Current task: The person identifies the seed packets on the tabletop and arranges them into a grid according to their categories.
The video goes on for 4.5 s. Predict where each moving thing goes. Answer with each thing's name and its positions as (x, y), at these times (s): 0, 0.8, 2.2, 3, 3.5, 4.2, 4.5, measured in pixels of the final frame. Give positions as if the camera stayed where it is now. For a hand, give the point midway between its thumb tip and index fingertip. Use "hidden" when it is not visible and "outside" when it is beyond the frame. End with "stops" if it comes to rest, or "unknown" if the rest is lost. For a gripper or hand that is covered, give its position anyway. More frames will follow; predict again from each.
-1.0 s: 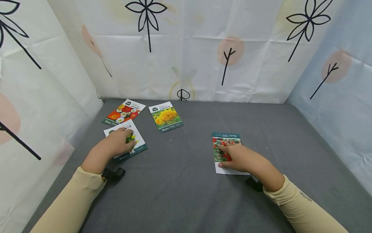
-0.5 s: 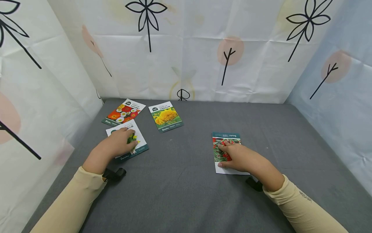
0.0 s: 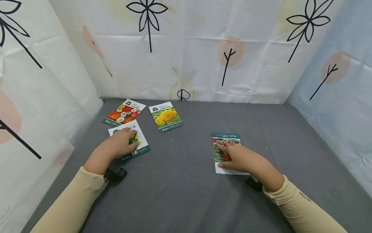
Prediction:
white dandelion seed packet: (128, 140) (131, 141) (136, 142) (138, 142) (140, 143) (143, 144) (144, 145)
left hand: (137, 139) (139, 140) (144, 143) (146, 144) (149, 145) (151, 146) unknown

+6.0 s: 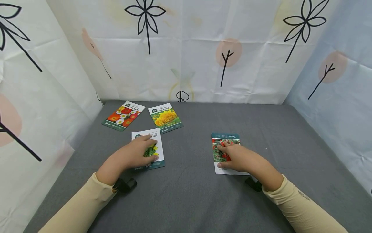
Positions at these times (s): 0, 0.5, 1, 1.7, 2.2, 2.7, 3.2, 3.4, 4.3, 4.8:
white dandelion seed packet: (148, 148) (149, 149) (151, 150) (153, 150) (154, 151) (154, 151) (155, 151) stops

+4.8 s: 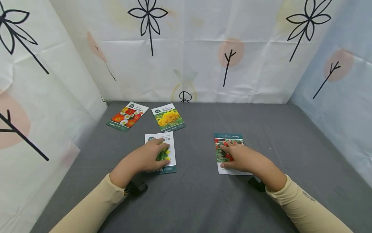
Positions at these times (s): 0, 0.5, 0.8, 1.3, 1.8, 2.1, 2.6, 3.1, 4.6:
white dandelion seed packet: (160, 152) (162, 152) (164, 153) (166, 153) (172, 153) (175, 153) (179, 153) (184, 153) (194, 153)

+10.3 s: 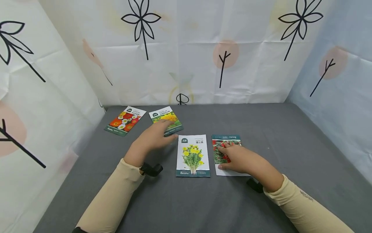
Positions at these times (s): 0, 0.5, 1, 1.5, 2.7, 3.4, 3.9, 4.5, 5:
left hand: (175, 130) (167, 125) (164, 120) (159, 114) (168, 120) (169, 122) stops

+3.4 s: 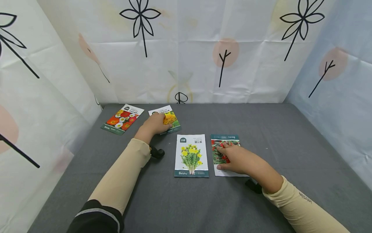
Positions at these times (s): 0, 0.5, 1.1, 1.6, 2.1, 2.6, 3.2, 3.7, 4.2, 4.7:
yellow marigold seed packet: (164, 120) (165, 119) (165, 119) (167, 119) (169, 118) (171, 118) (172, 117) (174, 117) (175, 116) (177, 117)
left hand: (167, 121) (167, 121) (168, 121) (170, 120) (172, 120) (173, 119) (176, 119) (177, 119) (179, 118) (181, 119)

